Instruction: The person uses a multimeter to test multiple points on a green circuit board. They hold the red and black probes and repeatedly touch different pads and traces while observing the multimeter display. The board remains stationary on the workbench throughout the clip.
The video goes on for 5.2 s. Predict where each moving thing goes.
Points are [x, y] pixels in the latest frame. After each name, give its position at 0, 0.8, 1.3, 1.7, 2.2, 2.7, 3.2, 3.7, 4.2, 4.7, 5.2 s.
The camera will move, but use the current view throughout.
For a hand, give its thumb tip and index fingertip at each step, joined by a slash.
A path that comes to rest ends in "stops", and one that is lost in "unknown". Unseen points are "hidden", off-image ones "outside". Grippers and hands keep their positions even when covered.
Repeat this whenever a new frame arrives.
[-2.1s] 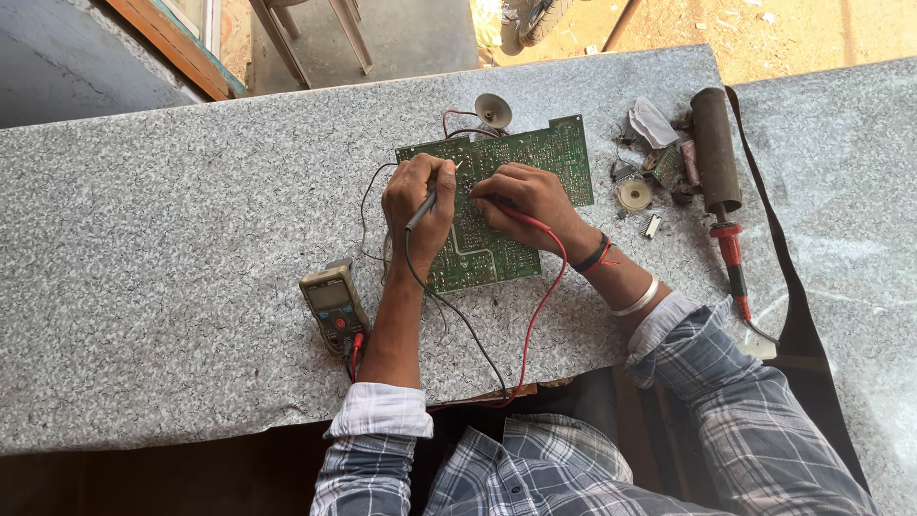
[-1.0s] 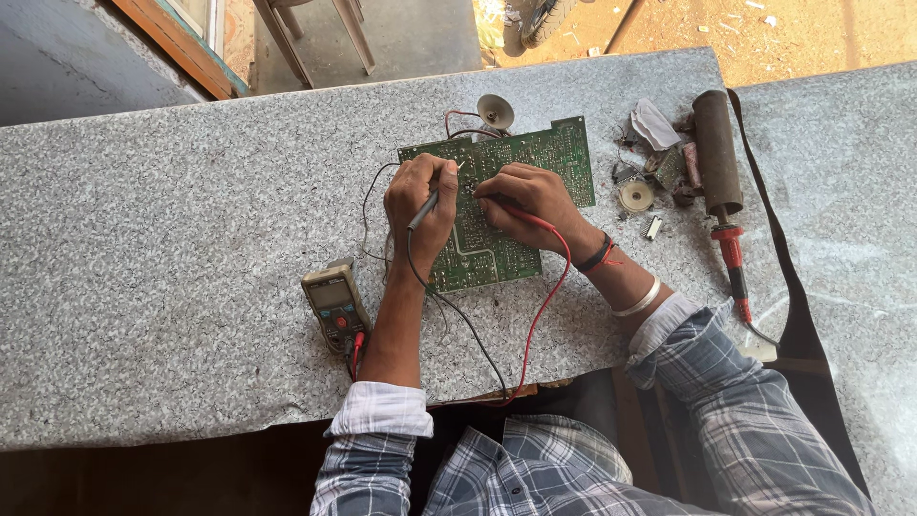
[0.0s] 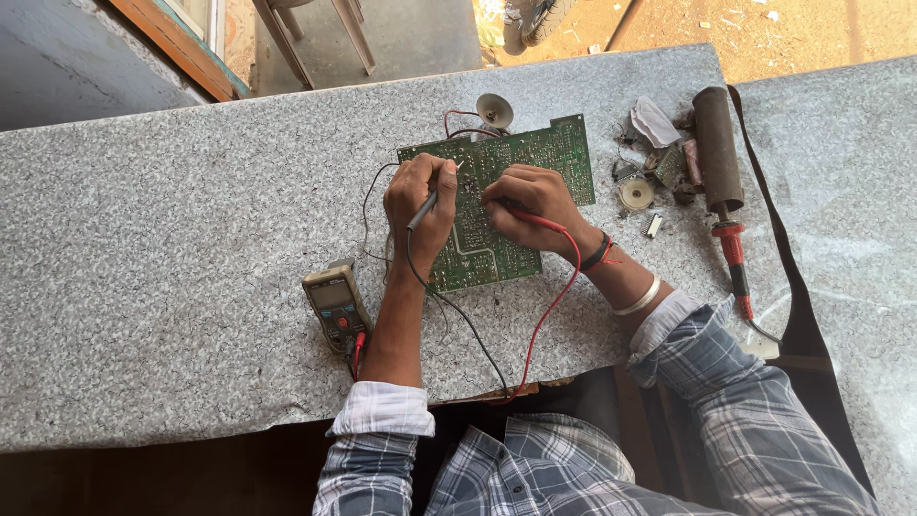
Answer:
right hand: [498, 210]/[491, 200] [500, 228]/[497, 227] [508, 219]/[499, 214] stops

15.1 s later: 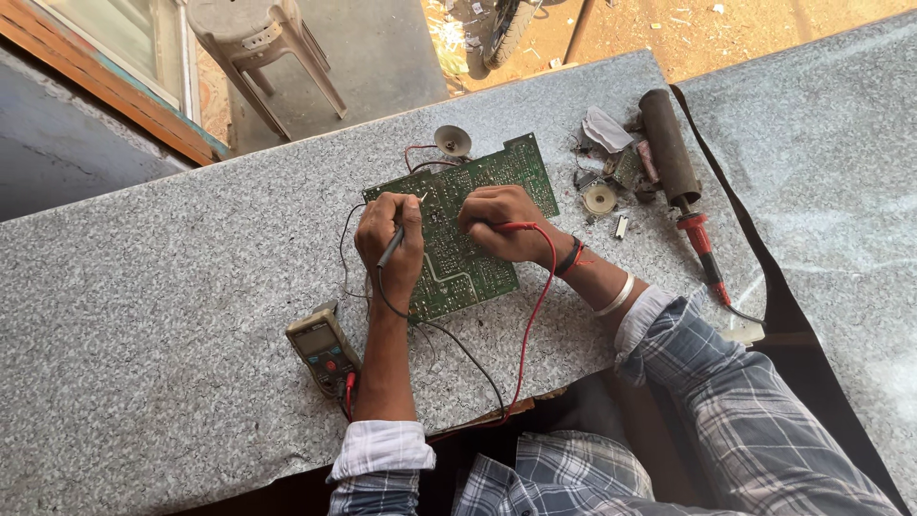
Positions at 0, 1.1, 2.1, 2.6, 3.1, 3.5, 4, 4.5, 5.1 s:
red multimeter probe: [509, 226] [510, 226] [511, 225] [513, 225] [517, 223] [516, 223] [514, 223] [511, 189] [499, 202]
right hand: [478, 230]/[472, 228] [479, 228]/[474, 226] [479, 229]/[474, 227] [480, 228]/[473, 227] [482, 227]/[475, 226] [481, 227]/[474, 226] [480, 228]/[475, 226] [481, 177]/[484, 164] [470, 191]/[473, 179]

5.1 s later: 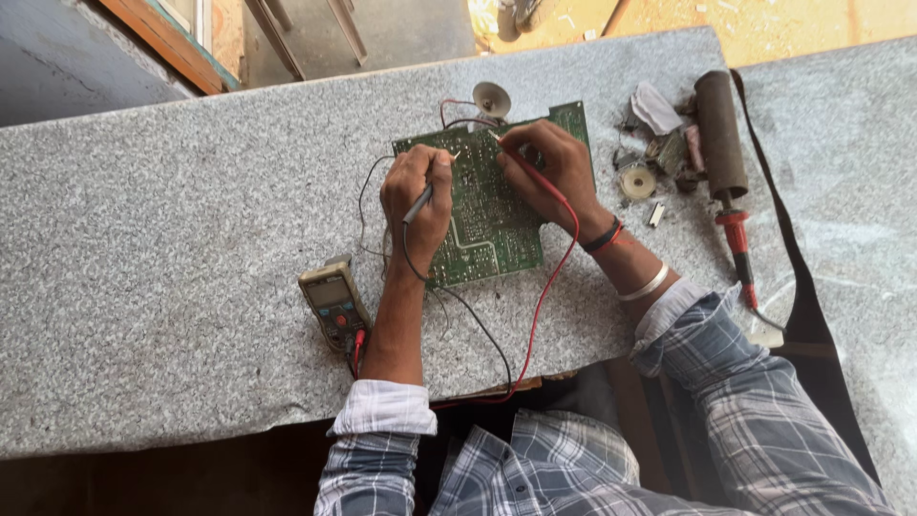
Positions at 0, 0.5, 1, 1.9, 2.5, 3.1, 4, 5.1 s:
black multimeter probe: [421, 201] [418, 201] [418, 200] [419, 200] [423, 198] [426, 199] [447, 194] [434, 193]
red multimeter probe: [532, 172] [526, 180] [525, 184] [518, 189] [520, 189] [525, 188] [542, 181] [532, 181]
left hand: [444, 150]/[446, 165] [441, 152]/[444, 162] [439, 152]/[442, 163] [446, 153]/[443, 163] [447, 153]/[441, 164] [453, 154]/[447, 162] [477, 170]/[464, 157] [476, 177]/[467, 171]
right hand: [503, 157]/[507, 144] [494, 166]/[498, 151] [489, 173]/[494, 156] [485, 179]/[488, 163] [483, 181]/[487, 168] [488, 175]/[491, 162] [503, 153]/[498, 121] [497, 170]/[495, 162]

